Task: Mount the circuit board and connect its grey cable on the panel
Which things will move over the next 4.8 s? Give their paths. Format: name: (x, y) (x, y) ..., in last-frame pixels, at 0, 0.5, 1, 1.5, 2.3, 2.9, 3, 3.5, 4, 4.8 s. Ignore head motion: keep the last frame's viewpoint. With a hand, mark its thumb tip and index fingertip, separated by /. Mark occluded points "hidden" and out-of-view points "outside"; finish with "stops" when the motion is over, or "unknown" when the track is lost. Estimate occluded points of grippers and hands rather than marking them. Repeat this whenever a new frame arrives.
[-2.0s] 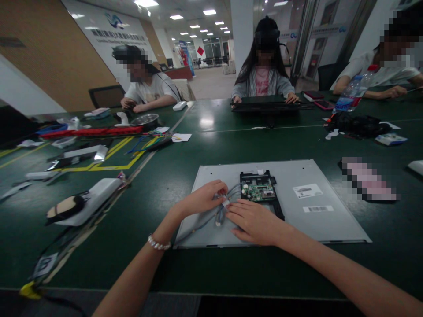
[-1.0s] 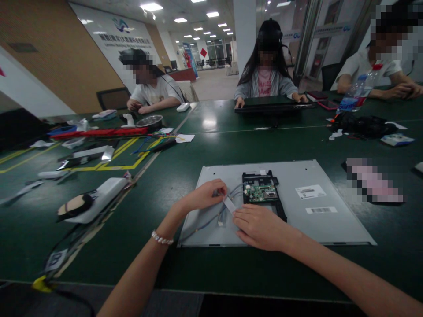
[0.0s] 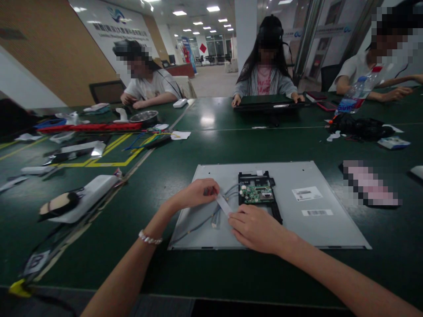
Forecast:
grey metal display panel: (265, 204) (265, 204) (265, 204) (268, 205) (224, 204) (218, 202) (215, 202) (202, 201) (196, 199) (193, 197)
green circuit board in black bracket: (256, 191) (256, 191) (256, 191) (256, 191) (256, 191) (256, 191) (256, 191) (196, 187) (185, 187) (177, 176)
long white tape strip: (223, 204) (223, 206) (140, 199) stops
left hand: (216, 196)/(219, 195) (214, 194)/(215, 193) (194, 175)/(193, 176) (194, 181)/(192, 190) (188, 173)/(187, 168) (202, 177)/(198, 171) (203, 178)/(199, 171) (204, 181)/(200, 173) (201, 182)/(190, 172) (194, 168)/(184, 169)
right hand: (232, 232)/(231, 228) (239, 228)/(236, 226) (306, 173)/(309, 172) (321, 182)/(329, 186) (283, 196)/(278, 183) (261, 209)/(255, 189) (257, 208)/(253, 188) (239, 205)/(237, 187) unknown

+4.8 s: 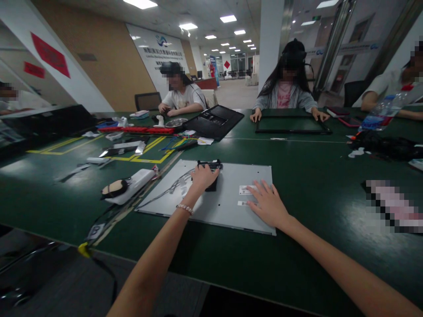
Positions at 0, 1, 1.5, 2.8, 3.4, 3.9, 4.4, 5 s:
grey metal display panel: (217, 195) (217, 195) (217, 195) (217, 195) (220, 198) (226, 201) (236, 204) (237, 206)
long white tape strip: (183, 184) (184, 186) (184, 186) (202, 158) (210, 157) stops
left hand: (218, 169)/(208, 169) (205, 161)/(206, 154) (183, 181)/(184, 176) (199, 159)/(199, 154) (179, 170)/(175, 168) (179, 172)/(179, 172) (185, 174)/(184, 180) (189, 174)/(183, 180)

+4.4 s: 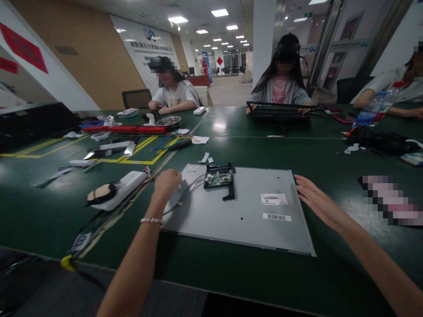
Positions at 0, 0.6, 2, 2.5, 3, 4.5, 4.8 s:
grey metal display panel: (235, 205) (235, 206) (261, 208) (270, 209) (278, 211) (282, 211) (282, 211)
green circuit board in black bracket: (219, 178) (219, 178) (219, 178) (219, 178) (219, 178) (290, 194) (299, 199)
left hand: (180, 176)/(178, 181) (183, 175)/(178, 182) (204, 174)/(194, 186) (212, 177)/(202, 186) (218, 180)/(208, 188) (256, 202)/(253, 168) (259, 209)/(259, 174)
right hand: (299, 186)/(295, 177) (308, 180)/(301, 175) (330, 175)/(331, 167) (327, 179)/(334, 167) (324, 187)/(331, 172) (313, 191)/(314, 181) (313, 191)/(314, 181)

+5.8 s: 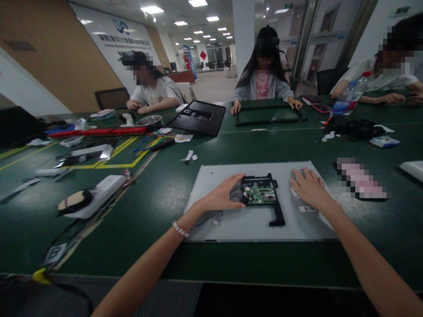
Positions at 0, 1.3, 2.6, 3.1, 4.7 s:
long white tape strip: (189, 156) hidden hidden hidden (229, 178)
small white tape piece: (195, 158) (195, 158) hidden (262, 176) hidden
left hand: (243, 207)/(246, 174) (200, 163)/(198, 153) unknown
right hand: (293, 181)/(295, 171) (272, 202)/(267, 175) (270, 201)/(266, 175) (273, 184)/(267, 170) (264, 176)/(262, 177)

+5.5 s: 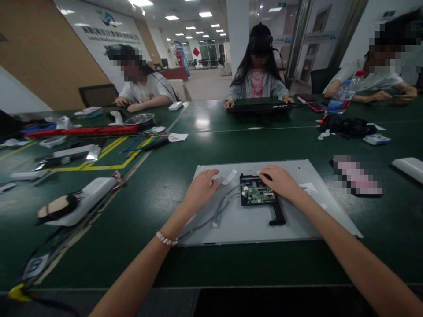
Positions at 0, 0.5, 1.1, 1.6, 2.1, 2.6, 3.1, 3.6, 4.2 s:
long white tape strip: (229, 177) (229, 176) (230, 176) (228, 177) (225, 191) (227, 203) stops
left hand: (213, 181)/(219, 173) (213, 180)/(219, 172) (215, 181)/(222, 176) (216, 184)/(226, 177) (214, 179)/(222, 174) (224, 199)/(228, 197) (226, 205)/(228, 197) (226, 206)/(229, 195) (227, 206)/(227, 193)

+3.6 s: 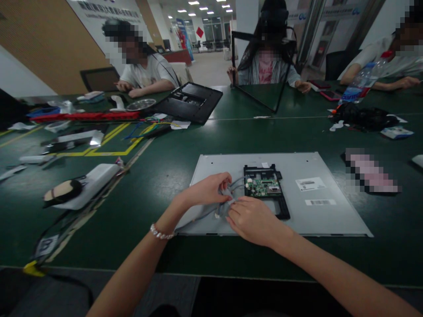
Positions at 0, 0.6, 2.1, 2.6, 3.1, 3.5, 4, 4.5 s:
grey metal display panel: (266, 193) (266, 193) (267, 194) (254, 191) (253, 191) (243, 191) (230, 190) (213, 186)
long white tape strip: (229, 196) (230, 197) (141, 182) stops
left hand: (228, 197)/(231, 187) (229, 198)/(230, 184) (204, 166)/(205, 159) (199, 160)/(198, 155) (195, 156)/(194, 148) (192, 156)/(192, 147) (193, 157)/(192, 147) (199, 161)/(197, 152)
right hand: (227, 219)/(231, 220) (230, 216)/(236, 220) (325, 169)/(323, 163) (314, 173)/(308, 165) (294, 196)/(290, 176) (282, 194)/(280, 175) (267, 193)/(267, 175) (248, 190)/(251, 172)

